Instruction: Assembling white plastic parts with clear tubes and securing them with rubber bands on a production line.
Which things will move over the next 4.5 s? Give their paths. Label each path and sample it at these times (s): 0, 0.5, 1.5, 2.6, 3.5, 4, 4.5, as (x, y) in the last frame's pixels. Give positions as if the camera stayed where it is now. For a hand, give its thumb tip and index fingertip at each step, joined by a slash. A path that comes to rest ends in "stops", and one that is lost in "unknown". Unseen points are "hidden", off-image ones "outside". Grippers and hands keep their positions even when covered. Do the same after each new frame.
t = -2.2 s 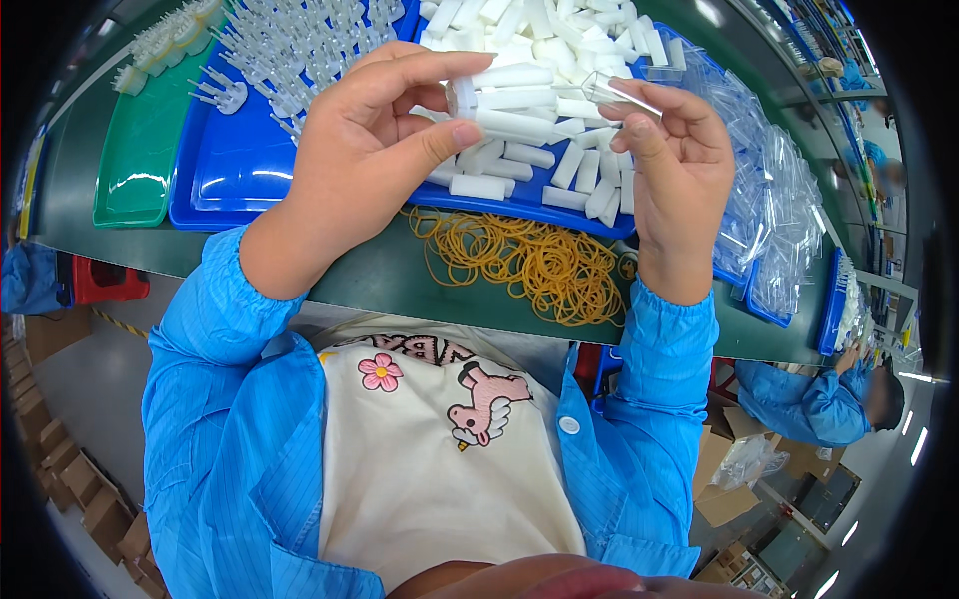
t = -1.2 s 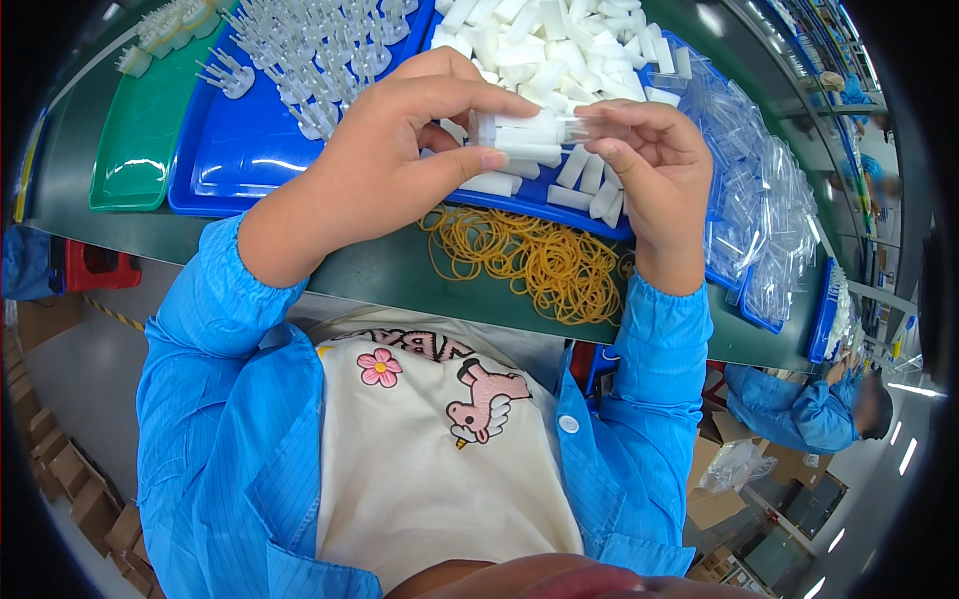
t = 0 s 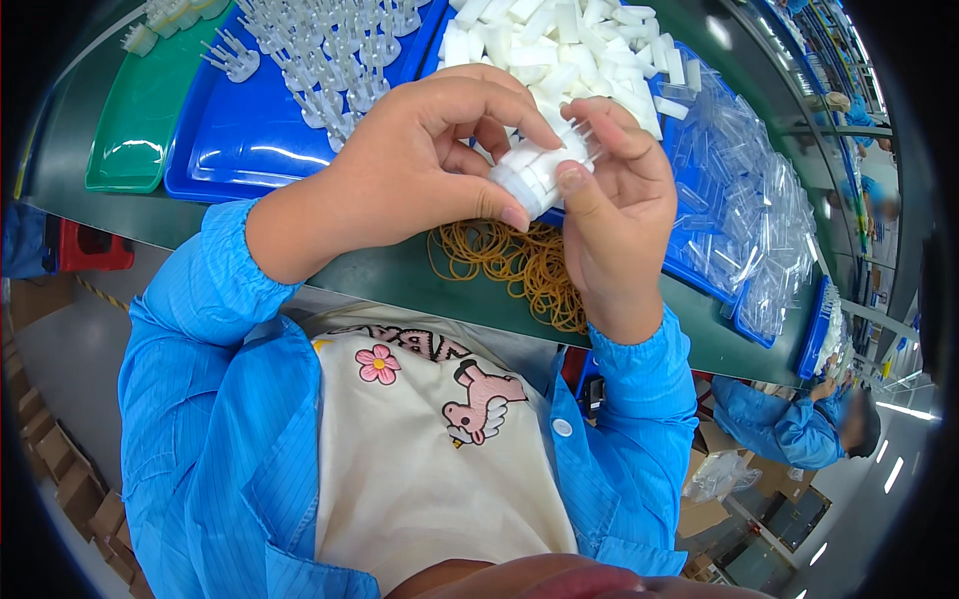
white pronged holder with foam pieces: (541, 168) (554, 138) (538, 117) (543, 127) (548, 156) (553, 150) (542, 140)
clear plastic tube: (566, 148) (572, 128) hidden hidden hidden hidden hidden
clear plastic tube: hidden hidden hidden (624, 139) (588, 154) (594, 136) (585, 129)
left hand: (507, 219)/(545, 151) (511, 180)/(547, 111) (495, 107)/(526, 82) (503, 146)/(531, 96) (501, 181)/(546, 139) (509, 170)/(554, 121) (516, 164)/(555, 110)
right hand: (557, 173)/(596, 120) (585, 158)/(614, 112) (663, 193)/(672, 164) (636, 162)/(642, 123) (589, 174)/(600, 135) (616, 149)/(631, 117) (611, 147)/(619, 110)

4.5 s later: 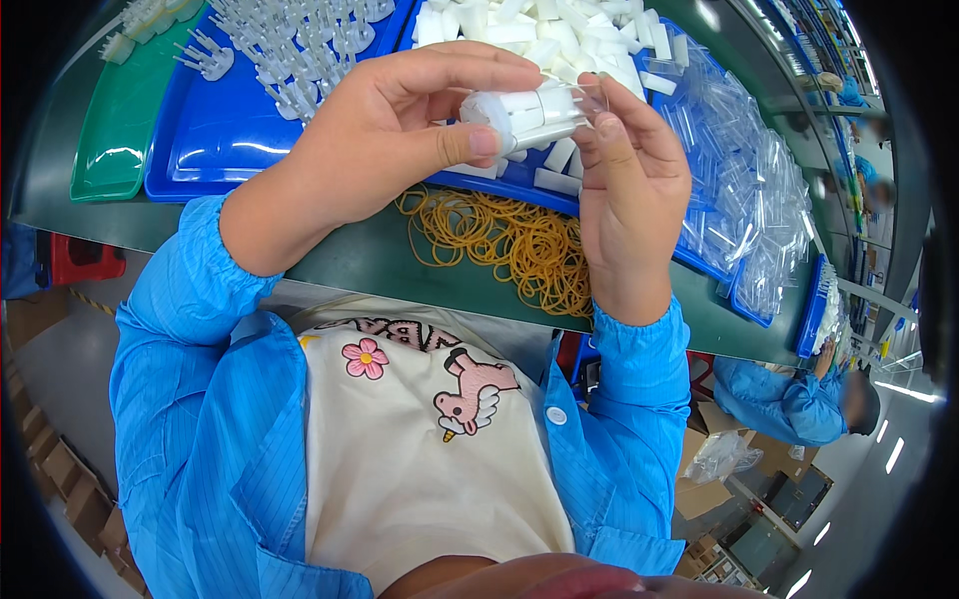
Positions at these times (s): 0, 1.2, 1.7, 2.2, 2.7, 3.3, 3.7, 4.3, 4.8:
white pronged holder with foam pieces: (524, 117) (512, 142) (529, 115) (528, 95) (519, 105) stops
clear plastic tube: (569, 105) (535, 134) hidden hidden hidden hidden hidden hidden hidden
clear plastic tube: hidden hidden hidden hidden (702, 141) (608, 94) (605, 107) stops
left hand: (497, 142)/(536, 85) (496, 192)/(536, 121) (497, 132)/(528, 84) (485, 91)/(516, 54) (494, 87)/(522, 69) (491, 106)/(516, 76) (490, 115)/(512, 77) (484, 111)/(509, 75) (473, 112)/(503, 77)
right hand: (598, 123)/(605, 85) (542, 158)/(569, 112) (670, 145)/(669, 99) (662, 217)/(670, 179) (700, 146)/(706, 126) (640, 109)/(641, 75) (643, 121)/(642, 91) (655, 123)/(658, 93) (647, 126)/(653, 94)

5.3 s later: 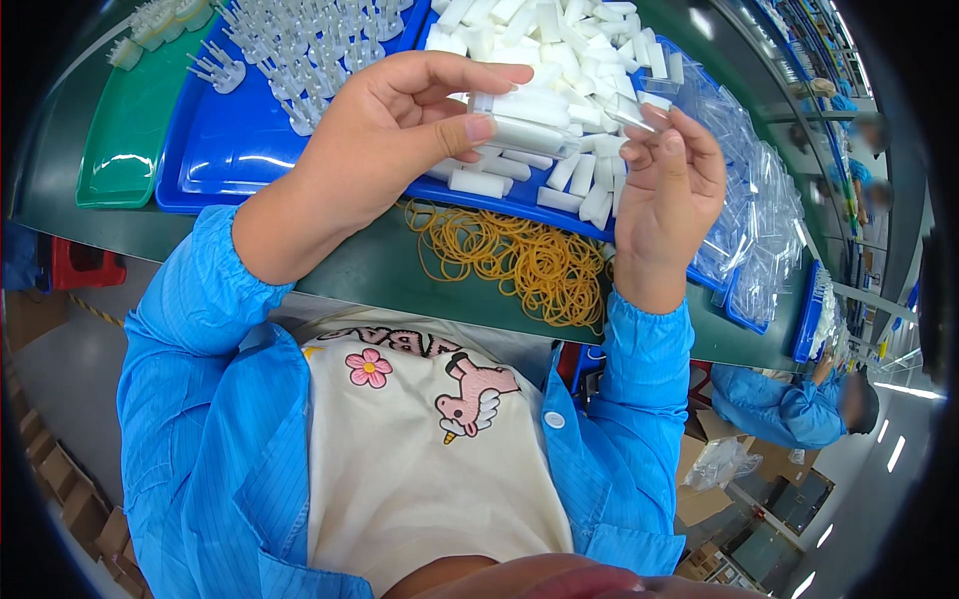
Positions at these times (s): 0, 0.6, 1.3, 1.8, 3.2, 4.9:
white pronged holder with foam pieces: (524, 121) (525, 121) (528, 128) (535, 137) (530, 136) (438, 379)
clear plastic tube: (637, 118) (603, 132) (593, 130) (583, 135) (598, 134) (472, 361)
left hand: (478, 128)/(504, 98) (484, 133)/(504, 99) (486, 156)/(536, 113) (492, 162)/(538, 115) (502, 154)/(531, 129) (375, 432)/(386, 361)
right hand: (670, 136)/(672, 113) (627, 147)/(638, 122) (614, 146)/(622, 121) (600, 146)/(609, 122) (622, 137)/(628, 113) (469, 407)/(522, 361)

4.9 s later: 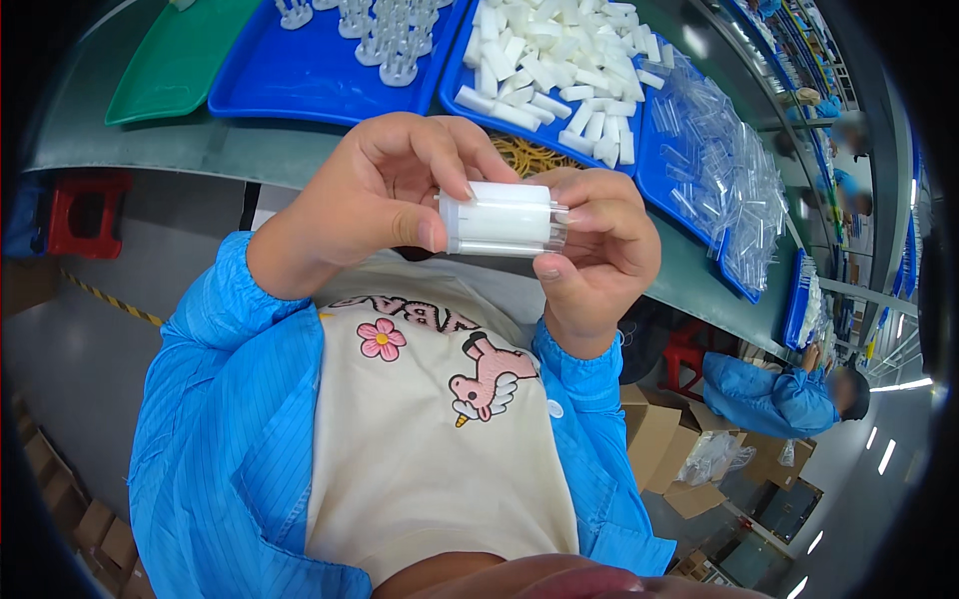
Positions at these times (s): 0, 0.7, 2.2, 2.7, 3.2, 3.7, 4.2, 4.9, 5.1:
white pronged holder with foam pieces: (499, 219) (433, 312) (430, 233) (372, 136) (388, 152) (395, 169) (408, 190) (406, 194) (417, 184)
clear plastic tube: (524, 216) (471, 305) (453, 226) hidden hidden hidden hidden hidden hidden
clear plastic tube: hidden hidden hidden hidden (687, 145) (614, 170) (508, 235) (509, 226) (518, 211)
left hand: (439, 257)/(454, 196) (361, 376)/(381, 306) (355, 215)/(397, 204) (302, 133)/(358, 107) (316, 128)/(377, 130) (334, 140)/(370, 154) (351, 169)/(390, 169) (372, 199)/(385, 187) (378, 198)/(396, 168)
right hand: (519, 266)/(569, 215) (461, 346)/(507, 301) (468, 270)/(495, 230) (681, 161)/(692, 143) (679, 142)/(683, 126) (617, 169)/(633, 142) (514, 229)/(520, 182) (519, 229)/(532, 192) (540, 213)/(551, 187)

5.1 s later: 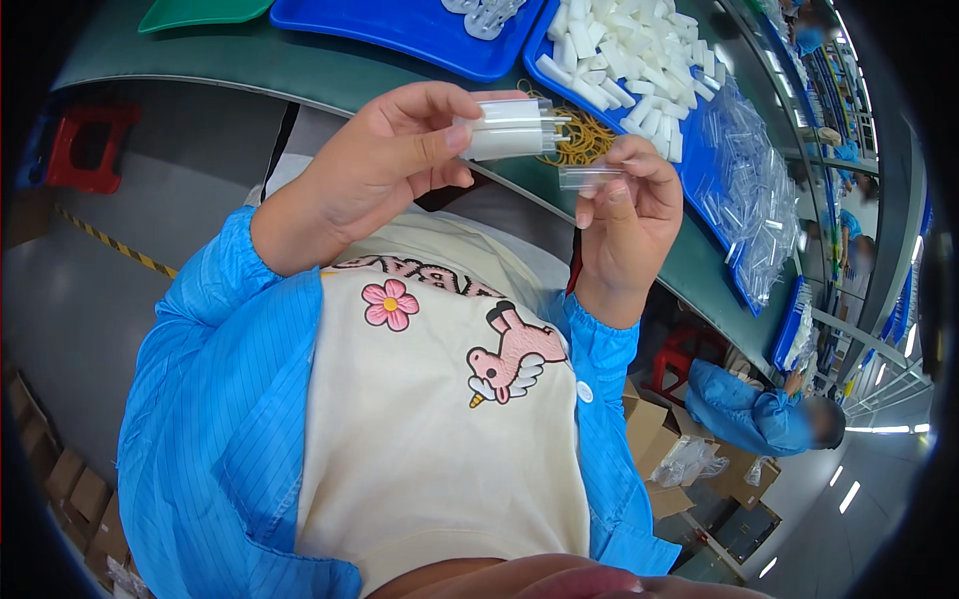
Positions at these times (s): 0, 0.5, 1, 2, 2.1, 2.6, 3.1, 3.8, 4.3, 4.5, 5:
white pronged holder with foam pieces: (505, 129) (468, 84) (495, 152) (502, 158) (500, 156) (500, 161) (504, 171) (505, 178) (503, 178) stops
clear plastic tube: (590, 178) (606, 166) (579, 160) (570, 171) (565, 170) (561, 168) (564, 171) (557, 179) (549, 179) (550, 176) (555, 169)
left hand: (464, 133)/(483, 109) (418, 108)/(454, 56) (470, 160)/(489, 118) (468, 188)/(485, 150) (466, 183)/(481, 147) (469, 189)/(486, 154) (474, 203)/(490, 170) (475, 209)/(489, 180) (474, 210)/(491, 185) (479, 212)/(497, 186) (485, 238)/(515, 161)
right hand: (612, 185)/(625, 163) (630, 184)/(640, 152) (601, 173)/(610, 149) (587, 187)/(603, 169) (585, 190)/(602, 172) (564, 192)/(592, 178) (574, 190)/(597, 177) (570, 195)/(588, 179) (567, 197)/(582, 181) (569, 191)/(583, 172) (561, 183)/(587, 156)

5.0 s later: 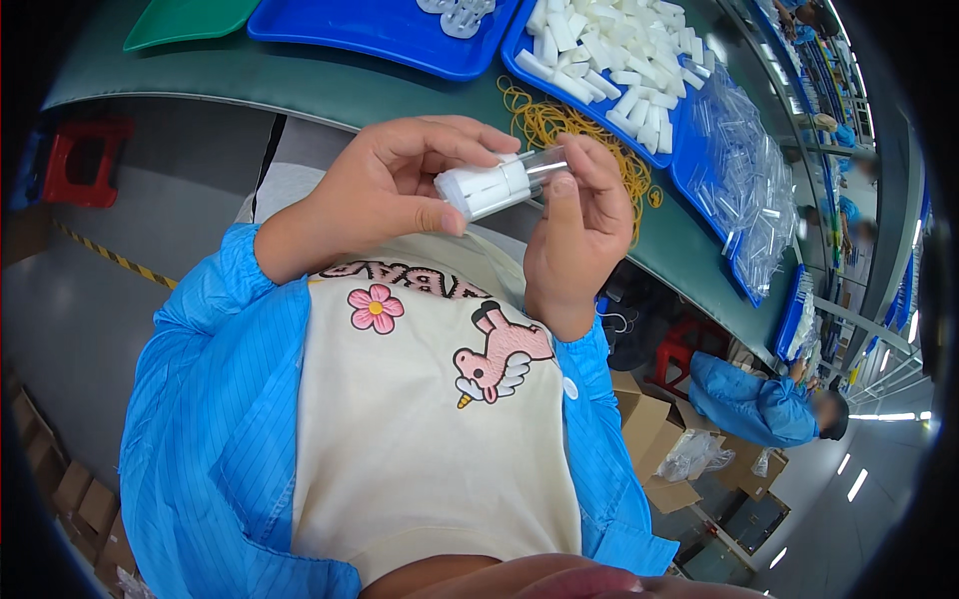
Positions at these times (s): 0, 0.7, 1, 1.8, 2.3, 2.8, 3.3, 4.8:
white pronged holder with foam pieces: (485, 187) (471, 206) (470, 200) (429, 111) (433, 128) (457, 138) (460, 166) (469, 188)
clear plastic tube: (536, 168) (497, 188) (498, 183) hidden hidden hidden hidden hidden
clear plastic tube: hidden hidden hidden hidden hidden (709, 168) (652, 165) (534, 197)
left hand: (463, 243)/(492, 162) (448, 283)/(503, 160) (449, 276)/(496, 162) (383, 120)/(418, 63) (375, 123)/(426, 96) (421, 153)/(457, 102) (427, 183)/(455, 133) (443, 223)/(468, 168)
right hand: (544, 181)/(569, 152) (472, 215)/(515, 184) (476, 206)/(512, 176) (682, 163)/(701, 153) (685, 162)/(702, 167) (698, 161)/(706, 159) (658, 184)/(667, 178) (526, 222)/(544, 212)

